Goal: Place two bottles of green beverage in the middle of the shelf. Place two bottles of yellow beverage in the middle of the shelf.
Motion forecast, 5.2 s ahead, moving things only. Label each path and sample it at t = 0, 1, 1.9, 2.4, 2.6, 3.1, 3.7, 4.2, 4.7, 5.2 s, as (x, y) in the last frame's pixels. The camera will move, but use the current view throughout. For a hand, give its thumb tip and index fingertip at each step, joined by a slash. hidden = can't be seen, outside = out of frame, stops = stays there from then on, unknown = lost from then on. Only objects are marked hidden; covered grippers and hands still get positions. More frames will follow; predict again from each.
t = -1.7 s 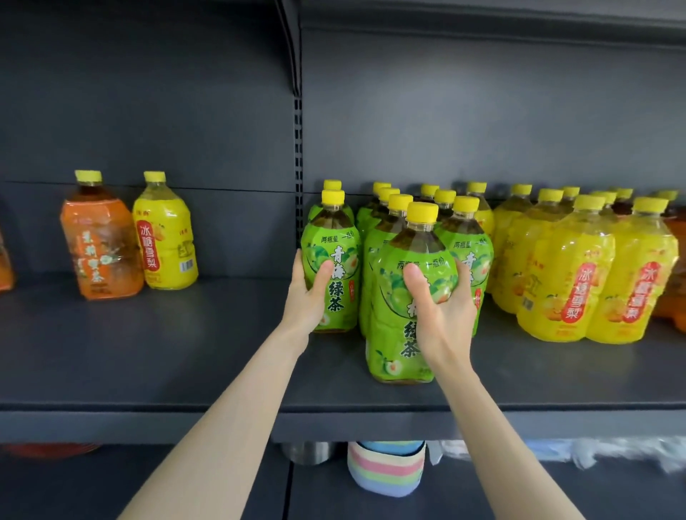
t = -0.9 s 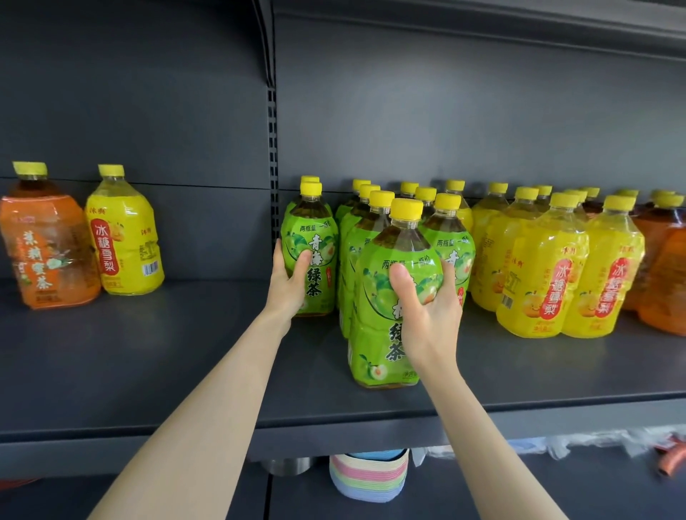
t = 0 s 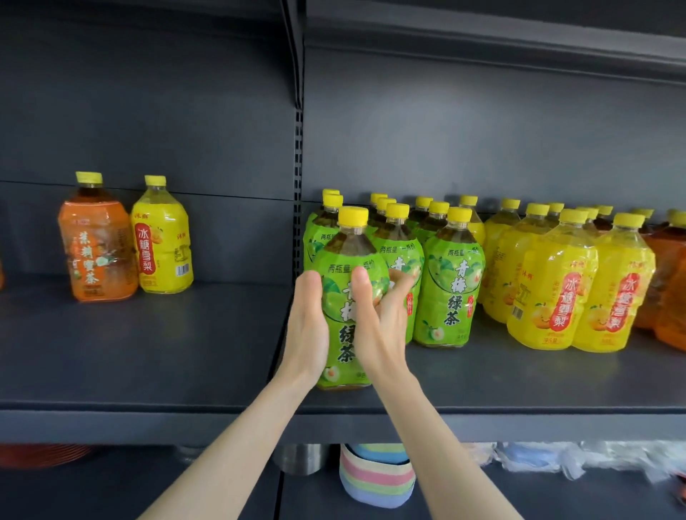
green plum tea bottle: (347, 300) (332, 278) (330, 276) stops
yellow pear drink bottle: (162, 237) (162, 237) (162, 237) (162, 237) (162, 237) (162, 237) (158, 241) (38, 271) outside outside
left hand: (315, 265)/(329, 262) (349, 266)/(314, 239) (339, 270)/(323, 255) (183, 255)/(189, 257) (35, 274)/(38, 278) (82, 241)/(58, 213) (92, 245)/(66, 212) outside outside outside
right hand: (356, 265)/(380, 267) (383, 284)/(423, 249) (397, 294)/(421, 259) (261, 242)/(264, 248) (139, 256)/(140, 264) (123, 227)/(145, 223) (125, 233)/(174, 212) outside/(59, 246) outside/(5, 258) outside

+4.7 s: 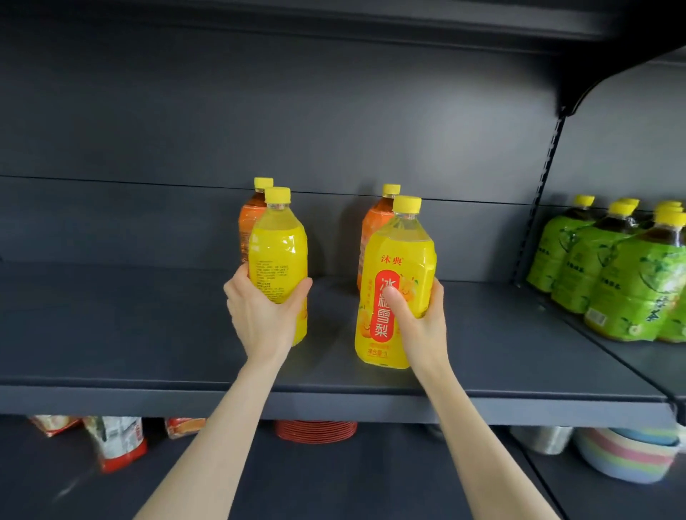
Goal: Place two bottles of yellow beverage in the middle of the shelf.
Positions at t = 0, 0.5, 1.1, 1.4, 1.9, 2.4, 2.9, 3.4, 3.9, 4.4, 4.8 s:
yellow pear drink bottle: (396, 286) (452, 297) outside outside outside outside outside outside outside outside outside
yellow pear drink bottle: (278, 268) (351, 289) outside outside outside outside outside outside outside outside outside
left hand: (310, 279)/(251, 262) (356, 280)/(338, 258) outside outside outside outside outside outside outside outside outside
right hand: (386, 286)/(413, 269) (456, 290)/(455, 281) outside outside outside outside outside outside outside outside outside

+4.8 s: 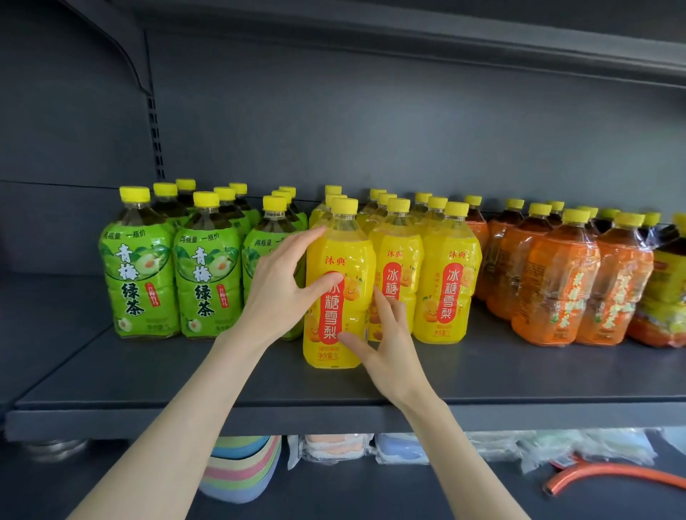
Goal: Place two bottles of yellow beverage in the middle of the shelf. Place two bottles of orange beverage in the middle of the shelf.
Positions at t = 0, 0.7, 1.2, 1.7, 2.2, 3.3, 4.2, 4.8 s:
yellow pear drink bottle: (339, 286) (336, 273) stops
left hand: (344, 270)/(324, 222) (339, 265)/(322, 217) (336, 264)/(319, 223) (322, 274)/(316, 258) outside outside outside outside
right hand: (336, 331)/(370, 281) (343, 312)/(371, 263) (341, 307)/(367, 260) (343, 287)/(350, 276) (79, 236)/(104, 236) outside outside outside

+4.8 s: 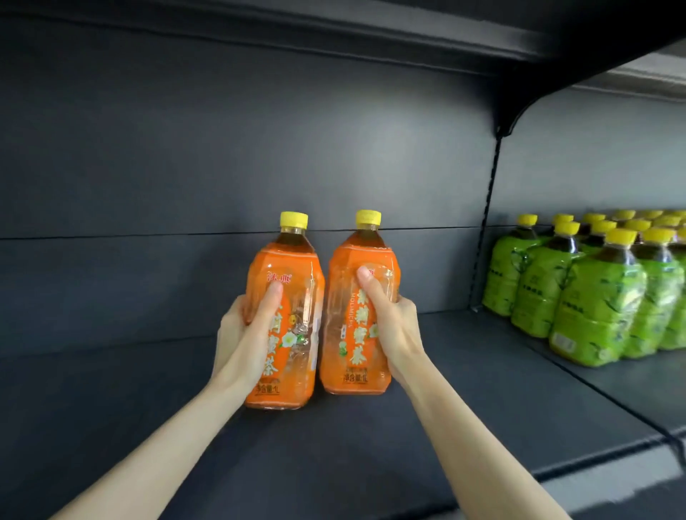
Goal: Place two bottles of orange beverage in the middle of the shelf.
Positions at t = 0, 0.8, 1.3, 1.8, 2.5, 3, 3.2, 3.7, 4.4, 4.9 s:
orange jasmine tea bottle: (360, 307) outside outside outside outside outside outside outside outside outside
orange jasmine tea bottle: (284, 314) outside outside outside outside outside outside outside outside outside
left hand: (276, 285)/(275, 286) outside outside outside outside outside outside outside outside outside
right hand: (357, 274)/(355, 291) outside outside outside outside outside outside outside outside outside

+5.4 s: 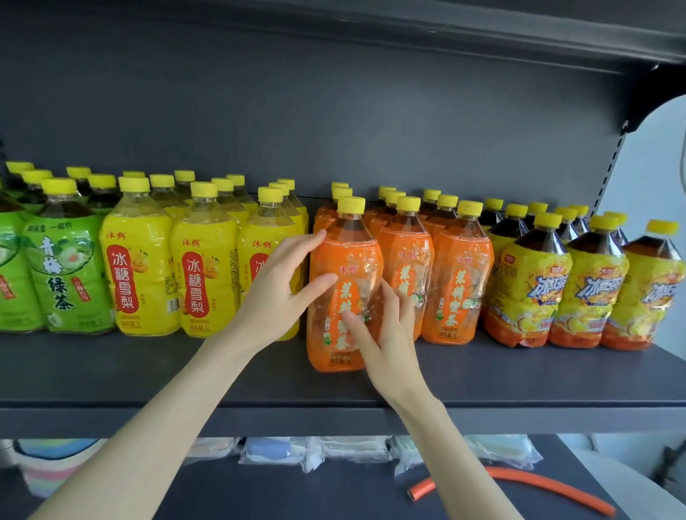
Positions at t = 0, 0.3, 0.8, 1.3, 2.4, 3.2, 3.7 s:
orange jasmine tea bottle: (344, 287) (340, 279) (339, 273) stops
left hand: (338, 270)/(326, 228) (334, 278)/(324, 234) (332, 308)/(326, 233) (334, 303)/(332, 229) (362, 307)/(360, 239) (359, 304)/(359, 251) (365, 325)/(371, 273)
right hand: (343, 308)/(373, 274) (349, 313)/(374, 262) (356, 312)/(391, 246) (363, 309)/(399, 248) (398, 296)/(454, 245) (409, 307)/(443, 250) (401, 317)/(429, 261)

